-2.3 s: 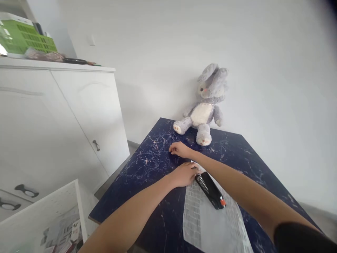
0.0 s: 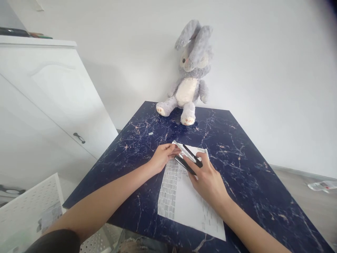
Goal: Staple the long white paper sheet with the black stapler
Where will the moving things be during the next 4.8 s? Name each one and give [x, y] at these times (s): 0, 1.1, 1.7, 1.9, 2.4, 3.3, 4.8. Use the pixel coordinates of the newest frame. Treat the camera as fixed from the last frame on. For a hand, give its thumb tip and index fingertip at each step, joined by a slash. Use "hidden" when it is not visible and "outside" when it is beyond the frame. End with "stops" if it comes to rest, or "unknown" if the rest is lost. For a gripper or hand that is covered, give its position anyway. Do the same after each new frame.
black stapler: [189, 160] [184, 161] [184, 163] [184, 163] [184, 164] [181, 159] [182, 160]
small strip of staples: [151, 134] [151, 134] [154, 134] [155, 134] [158, 134] [165, 134] hidden
left hand: [176, 144]/[179, 148] [186, 170]/[184, 174] [149, 135]/[150, 133] [150, 135]/[151, 136] [156, 130]/[159, 134] [164, 136]/[167, 136] [170, 157]/[173, 154]
right hand: [192, 170]/[185, 156] [190, 175]/[185, 173] [219, 145]/[219, 145] [216, 140]/[216, 140] [183, 160]/[183, 154] [184, 168]/[180, 160] [184, 168]/[180, 160]

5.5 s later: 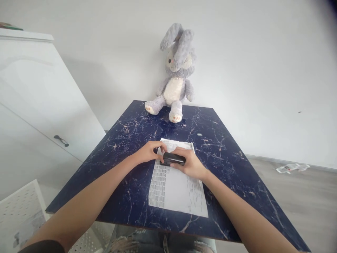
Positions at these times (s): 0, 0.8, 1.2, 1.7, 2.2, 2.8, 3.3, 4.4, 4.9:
black stapler: [173, 159] [201, 156] [197, 158] [193, 160] [195, 159] [197, 159] [176, 150] [192, 157] [134, 149]
long white paper sheet: [177, 179] [177, 179] [177, 179] [177, 179] [177, 179] [177, 179] [173, 182] [191, 183] [128, 174]
left hand: [167, 158]/[166, 152] [176, 172]/[185, 161] [178, 177]/[190, 169] [180, 181]/[192, 173] [181, 181]/[194, 173] [180, 182]/[192, 173] [163, 148]/[166, 151] [100, 121]/[102, 132] [89, 124]/[95, 134]
right hand: [172, 164]/[170, 158] [205, 162]/[200, 160] [196, 164]/[195, 161] [186, 153]/[191, 160] [187, 153]/[187, 158] [196, 168]/[196, 163] [175, 149]/[176, 148] [191, 139]/[191, 134] [138, 133]/[139, 127]

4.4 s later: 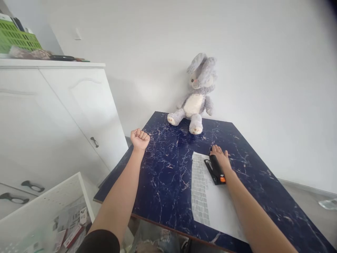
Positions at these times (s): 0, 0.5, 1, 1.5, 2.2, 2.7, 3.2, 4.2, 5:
black stapler: [215, 169] [159, 155] [159, 154] [160, 153] [159, 153] [177, 156] [212, 166] [167, 155] [161, 154]
long white paper sheet: [216, 196] [154, 177] [158, 176] [159, 173] [160, 174] [177, 178] [219, 192] [170, 176] [159, 176]
left hand: [137, 129]/[137, 137] [128, 130]/[131, 139] [132, 129]/[135, 138] [137, 129]/[138, 138] [140, 129]/[140, 138] [148, 131]/[145, 139] [151, 133]/[147, 139] [142, 131]/[140, 138] [144, 131]/[142, 138]
right hand: [213, 152]/[213, 146] [163, 141]/[163, 135] [160, 139]/[162, 135] [199, 145]/[198, 141] [166, 150]/[159, 142] [185, 160]/[178, 150] [218, 164]/[210, 157] [169, 140]/[167, 136] [169, 141]/[171, 136]

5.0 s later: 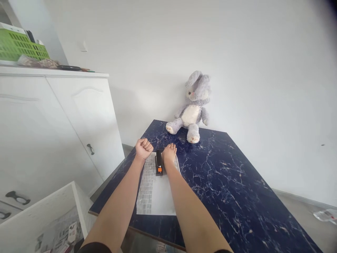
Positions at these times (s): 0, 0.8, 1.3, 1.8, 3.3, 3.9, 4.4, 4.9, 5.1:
black stapler: [159, 162] [157, 162] [166, 163] [185, 167] [173, 165] [208, 171] [162, 163] [162, 163] [168, 165]
long white paper sheet: [157, 185] [158, 184] [166, 186] [188, 194] [178, 187] [215, 195] [169, 184] [169, 184] [174, 189]
left hand: [144, 138]/[141, 146] [147, 139]/[144, 146] [148, 139]/[144, 146] [150, 139]/[146, 146] [155, 142]/[149, 147] [157, 143]/[151, 147] [154, 140]/[149, 146] [146, 137]/[144, 144] [148, 137]/[145, 144]
right hand: [168, 149]/[169, 144] [160, 147]/[164, 142] [170, 148]/[173, 144] [187, 152]/[188, 147] [177, 149]/[179, 145] [205, 154]/[205, 150] [161, 147]/[163, 143] [163, 147]/[163, 142] [173, 151]/[173, 145]

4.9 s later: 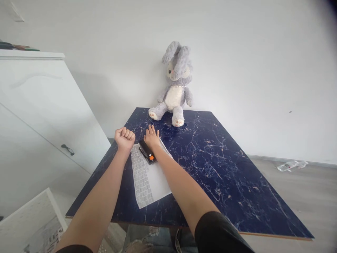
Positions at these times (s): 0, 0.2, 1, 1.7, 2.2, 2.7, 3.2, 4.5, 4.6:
black stapler: [147, 152] [153, 153] [172, 154] [174, 154] [171, 149] [172, 147] [177, 153] stops
long white paper sheet: [152, 173] [157, 176] [179, 181] stops
left hand: [123, 128]/[122, 136] [124, 128]/[123, 136] [165, 146]/[165, 148] [164, 137]/[166, 139] [168, 140]/[168, 140] [165, 141]/[166, 142] [170, 142]/[172, 136] [155, 141]/[156, 134] [155, 141]/[157, 136]
right hand: [146, 136]/[146, 131] [157, 138]/[157, 132] [170, 153]/[171, 150] [174, 161]/[171, 153] [178, 152]/[169, 146] [181, 151]/[173, 145] [176, 152]/[176, 142] [201, 136]/[201, 135] [188, 144]/[184, 143]

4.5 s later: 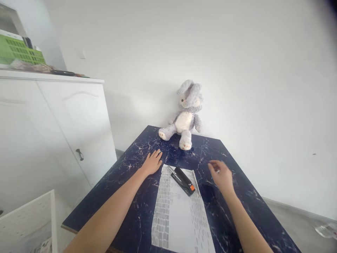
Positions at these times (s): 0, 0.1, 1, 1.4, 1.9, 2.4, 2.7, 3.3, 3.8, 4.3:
left hand: [161, 161]/[164, 154] [162, 161]/[164, 156] [161, 157]/[166, 155] [169, 161]/[173, 162] [172, 166]/[175, 161] [173, 176]/[174, 174] [173, 176]/[174, 174] [171, 176]/[173, 172] [172, 182]/[176, 171] [172, 181]/[173, 170]
right hand: [209, 165]/[209, 163] [194, 171]/[190, 168] [191, 190]/[182, 174] [191, 190]/[182, 174] [183, 183]/[179, 173] [186, 182]/[181, 173] [186, 182]/[181, 173] [186, 181]/[181, 173] [184, 182]/[181, 176] [179, 182]/[177, 177]

